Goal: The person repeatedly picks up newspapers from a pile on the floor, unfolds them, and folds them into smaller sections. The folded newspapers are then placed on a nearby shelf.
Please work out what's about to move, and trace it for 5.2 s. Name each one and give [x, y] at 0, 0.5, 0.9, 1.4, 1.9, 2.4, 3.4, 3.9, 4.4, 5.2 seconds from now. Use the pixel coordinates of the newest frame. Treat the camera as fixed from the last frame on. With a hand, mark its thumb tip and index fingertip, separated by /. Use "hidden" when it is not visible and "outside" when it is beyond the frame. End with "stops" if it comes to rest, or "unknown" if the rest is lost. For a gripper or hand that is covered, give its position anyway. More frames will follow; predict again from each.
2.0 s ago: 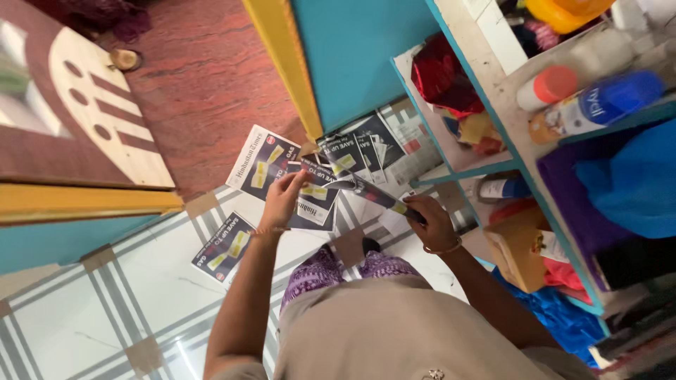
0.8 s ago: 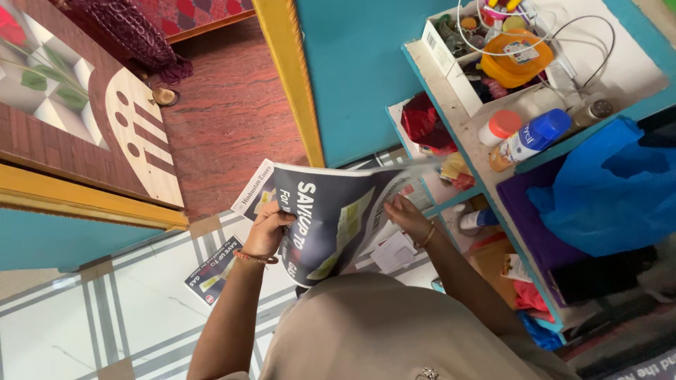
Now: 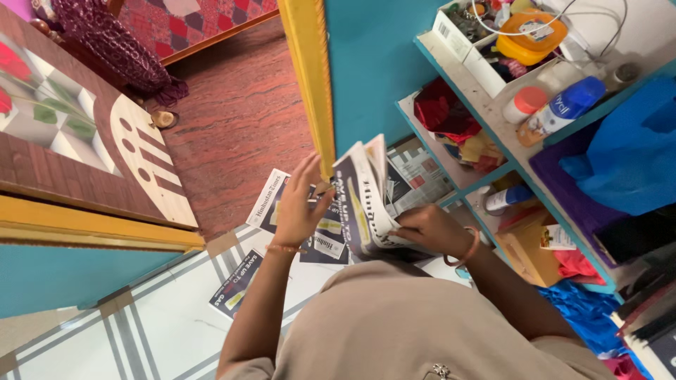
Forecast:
Hindustan Times newspaper: [368, 203] [345, 236] [375, 269] [421, 247] [505, 313] [534, 372] [491, 305] [553, 323] outside outside
left hand: [334, 192]/[316, 156] [322, 204]/[324, 191] [318, 227]/[321, 221] [343, 254]/[341, 243] [496, 281]/[507, 275] [548, 346]/[558, 325] [414, 277]/[440, 247] [480, 270]/[502, 243] [567, 319]/[592, 287] outside
right hand: [394, 236]/[411, 232] [382, 268]/[386, 257] [408, 276]/[404, 279] [511, 257]/[513, 256] [526, 359]/[517, 355] outside [515, 373]/[532, 343] outside outside outside

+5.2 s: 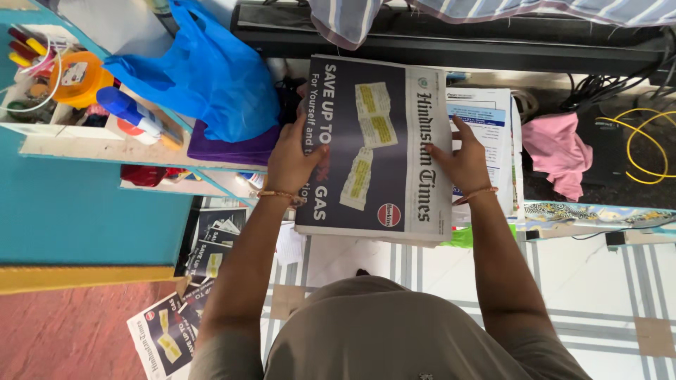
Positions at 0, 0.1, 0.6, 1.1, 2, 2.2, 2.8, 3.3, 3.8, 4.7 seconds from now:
left hand: [325, 148]/[304, 111] [325, 149]/[306, 115] [326, 156]/[308, 125] [264, 154]/[259, 143] [320, 136]/[301, 109] [322, 133]/[301, 104] [307, 159]/[289, 125] [277, 233]/[258, 205] [268, 291]/[246, 268] [166, 367]/[139, 351]
right hand: [429, 150]/[457, 117] [426, 152]/[449, 123] [410, 167]/[419, 141] [409, 190]/[411, 164] [408, 196]/[411, 183] [408, 206]/[411, 191] [405, 215]/[409, 203] [375, 233]/[372, 222] [323, 278]/[315, 274] [221, 346]/[214, 336]

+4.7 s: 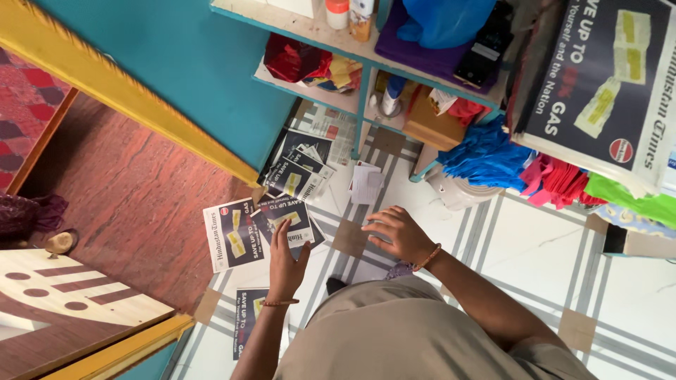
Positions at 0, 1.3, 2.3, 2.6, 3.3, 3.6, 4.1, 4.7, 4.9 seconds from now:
Hindustan Times newspaper: [292, 183] [292, 183] [287, 182] [296, 177] [281, 179] [262, 210] [292, 200] [296, 179] [279, 165]
left hand: [307, 244]/[289, 220] [309, 217]/[291, 200] [309, 232]/[299, 225] [311, 233]/[302, 225] [257, 226]/[239, 217] [246, 224]/[236, 229] [275, 229]/[262, 216] [273, 248]/[273, 240] [264, 240]/[249, 224]
right hand: [371, 240]/[365, 229] [352, 201]/[347, 192] [315, 203]/[309, 182] [314, 187]/[305, 178] [315, 176]/[307, 172] [321, 184]/[301, 183] [331, 166]/[314, 151] [343, 159]/[335, 150] [341, 152]/[336, 145]

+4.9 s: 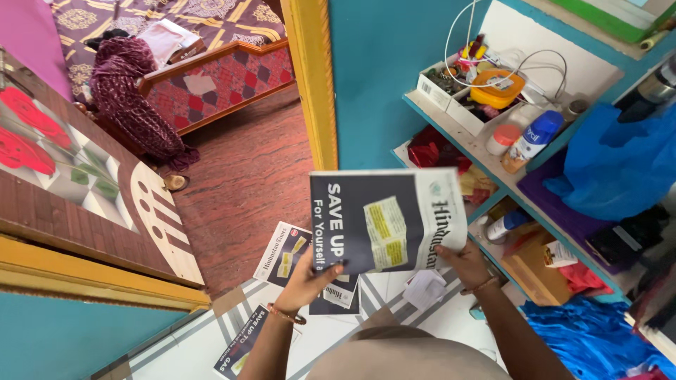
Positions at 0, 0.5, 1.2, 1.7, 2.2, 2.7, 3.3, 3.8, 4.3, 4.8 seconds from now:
Hindustan Times newspaper: [387, 222] [420, 280] [412, 253] [489, 263] [523, 286] [532, 272] [523, 289] [507, 243] [459, 282] [464, 334]
left hand: [341, 269]/[339, 247] [345, 281]/[354, 266] [367, 228]/[377, 235] [458, 273]/[444, 235] [564, 363]/[543, 306] [535, 330]/[534, 332] [520, 293]/[520, 292] [463, 253]/[468, 252] [501, 339]/[506, 318] [439, 291]/[444, 260]
right hand: [437, 248]/[436, 240] [452, 255]/[446, 244] [472, 305]/[470, 294] [540, 325]/[545, 314] [553, 359]/[561, 326] outside/[590, 336] [606, 360]/[628, 334] [583, 356]/[612, 334] [520, 342]/[526, 319] outside

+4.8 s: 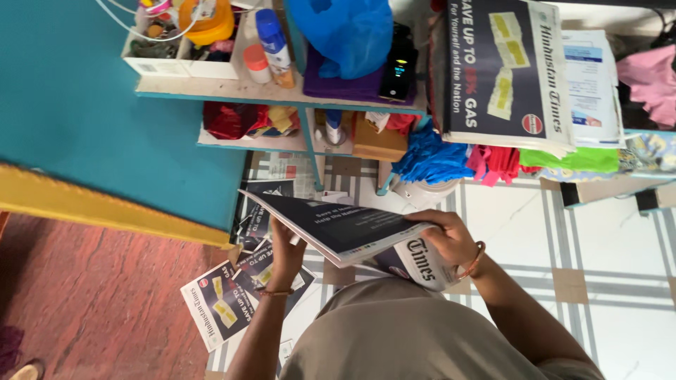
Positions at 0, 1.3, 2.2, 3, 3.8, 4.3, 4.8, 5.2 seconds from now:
Hindustan Times newspaper: [359, 234] [462, 99] [453, 97] [481, 86] [481, 86] hidden hidden hidden
left hand: [312, 233]/[293, 210] [438, 61]/[443, 39] [432, 67]/[435, 48] [308, 179]/[296, 170] [228, 347]/[219, 339] [235, 340]/[225, 335] [228, 306]/[218, 302] [246, 290]/[236, 288]
right hand: [422, 229]/[409, 218] [547, 77]/[561, 56] [535, 79]/[536, 65] [565, 82]/[613, 45] [339, 255]/[325, 231] [314, 258]/[305, 242] [285, 242]/[283, 235] [259, 242]/[256, 238]

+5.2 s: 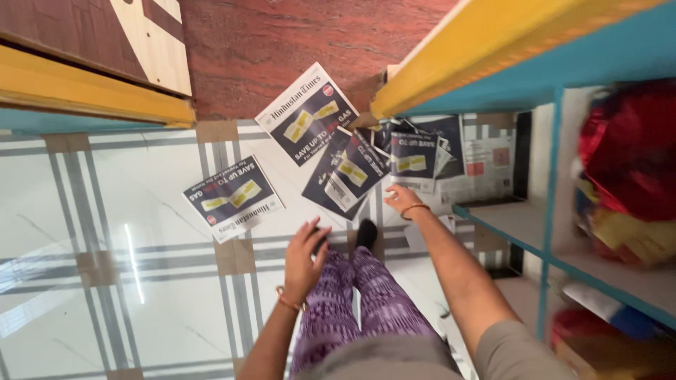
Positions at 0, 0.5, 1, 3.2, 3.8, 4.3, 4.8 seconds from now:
Hindustan Times newspaper: [354, 174] [350, 163] [345, 170] hidden [458, 361] outside outside
left hand: [326, 246]/[328, 230] [312, 211]/[313, 200] [321, 213]/[323, 202] [329, 287]/[349, 271] [418, 354]/[437, 345] [410, 368]/[431, 347] [392, 378]/[404, 346]
right hand: [381, 200]/[385, 189] [358, 160]/[367, 144] [349, 154]/[356, 146] [429, 330]/[448, 299] outside/[533, 375] outside outside

